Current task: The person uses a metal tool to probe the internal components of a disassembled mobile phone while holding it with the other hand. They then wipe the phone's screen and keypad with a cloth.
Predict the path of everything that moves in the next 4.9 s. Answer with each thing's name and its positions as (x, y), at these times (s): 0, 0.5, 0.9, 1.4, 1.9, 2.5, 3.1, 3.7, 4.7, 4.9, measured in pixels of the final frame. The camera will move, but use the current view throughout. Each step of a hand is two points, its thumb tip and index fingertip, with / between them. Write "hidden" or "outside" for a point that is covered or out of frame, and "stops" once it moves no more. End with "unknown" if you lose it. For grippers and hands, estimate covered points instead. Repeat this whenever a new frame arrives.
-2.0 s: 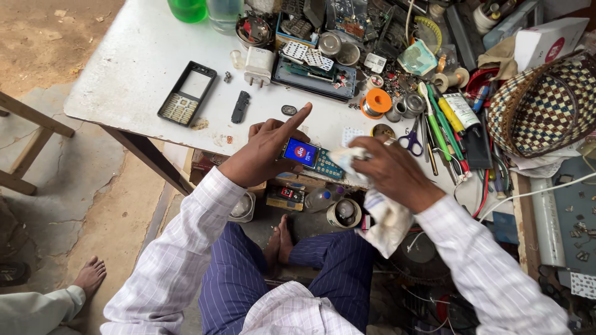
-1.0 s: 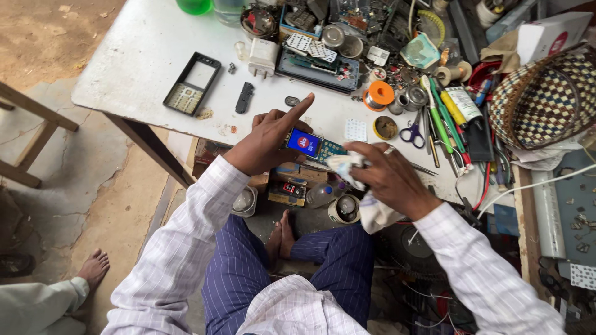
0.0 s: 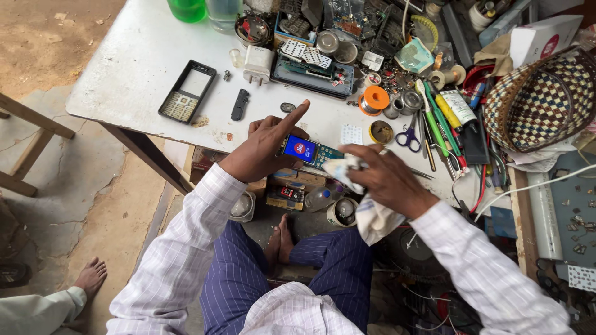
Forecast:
white cloth with blue stripes: (370, 202) (372, 199) (364, 194) (364, 194) (363, 189) (370, 193) (380, 198) (370, 191) (364, 190) (361, 188)
right hand: (360, 173)/(354, 176) (367, 166)/(359, 172) (366, 167)/(355, 167) (356, 162)/(351, 166) (361, 160)/(358, 164) (365, 155)/(356, 158) (365, 157)/(359, 160) (360, 156)/(359, 158) (352, 165)/(348, 164) (354, 166)/(350, 165)

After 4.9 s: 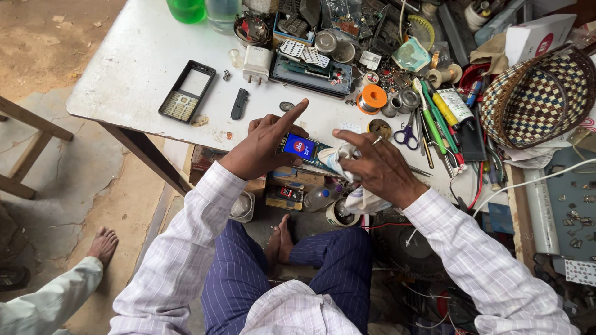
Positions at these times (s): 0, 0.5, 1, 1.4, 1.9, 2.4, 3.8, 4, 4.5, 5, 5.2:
white cloth with blue stripes: (359, 186) (365, 196) (355, 193) (358, 195) (368, 192) (360, 189) (364, 189) (366, 183) (366, 188) (376, 192) (371, 191)
right hand: (351, 165)/(348, 163) (352, 171)/(351, 172) (356, 173)/(351, 171) (357, 173)/(356, 173) (363, 169)/(357, 170) (359, 162)/(352, 163) (355, 149)/(351, 152) (356, 151)/(350, 152) (359, 152)/(354, 153) (364, 155)/(360, 158) (367, 154)/(359, 158)

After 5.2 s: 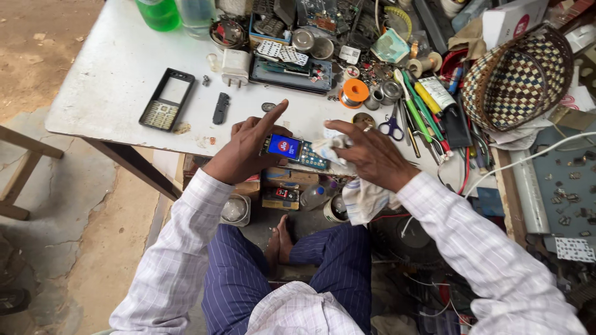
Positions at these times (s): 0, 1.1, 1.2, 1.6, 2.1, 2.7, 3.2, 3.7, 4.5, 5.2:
white cloth with blue stripes: (359, 184) (360, 182) (359, 182) (356, 185) (361, 184) (354, 180) (355, 182) (352, 184) (347, 188) (351, 190)
right hand: (353, 147)/(345, 152) (352, 147)/(344, 151) (351, 146)/(342, 149) (352, 161)/(349, 161) (353, 155)/(348, 158) (351, 155)/(347, 159) (345, 154)/(336, 155) (345, 155)/(331, 153) (342, 162)/(335, 161) (343, 165)/(334, 163)

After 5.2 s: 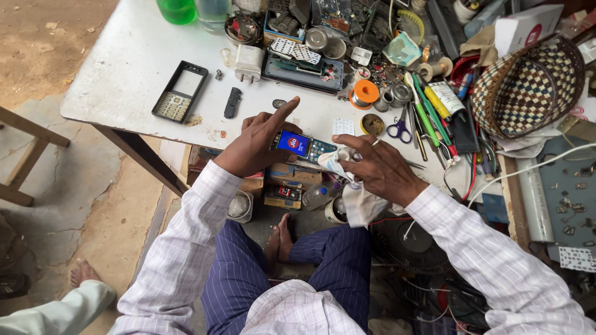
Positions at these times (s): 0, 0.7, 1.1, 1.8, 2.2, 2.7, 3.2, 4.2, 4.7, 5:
white cloth with blue stripes: (357, 190) (359, 189) (357, 188) (357, 184) (366, 188) (362, 262) (331, 259) (335, 223) (340, 216) (335, 207)
left hand: (289, 163)/(296, 99) (289, 162)/(295, 98) (289, 163)/(295, 98) (289, 163)/(295, 100) (289, 163)/(296, 100) (289, 166)/(298, 106) (340, 215)/(332, 178) (340, 213)/(343, 196) (290, 166)/(286, 101) (287, 163)/(292, 99)
right hand: (350, 165)/(341, 163) (360, 163)/(348, 164) (360, 166)/(350, 166) (360, 164)/(349, 164) (369, 167)/(357, 160) (383, 187)/(369, 181) (370, 194)/(356, 187) (349, 205)/(347, 195) (331, 151)/(327, 143) (326, 152)/(322, 145)

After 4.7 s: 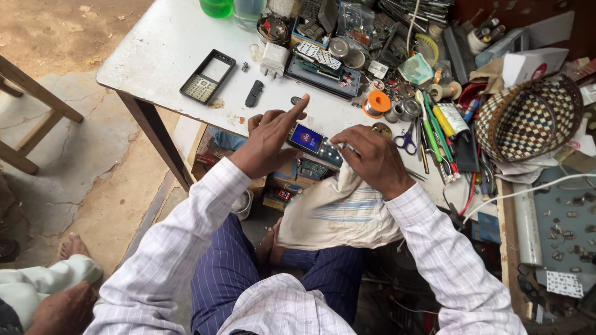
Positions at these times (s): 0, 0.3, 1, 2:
white cloth with blue stripes: (340, 210) (337, 203) (337, 197) (346, 194)

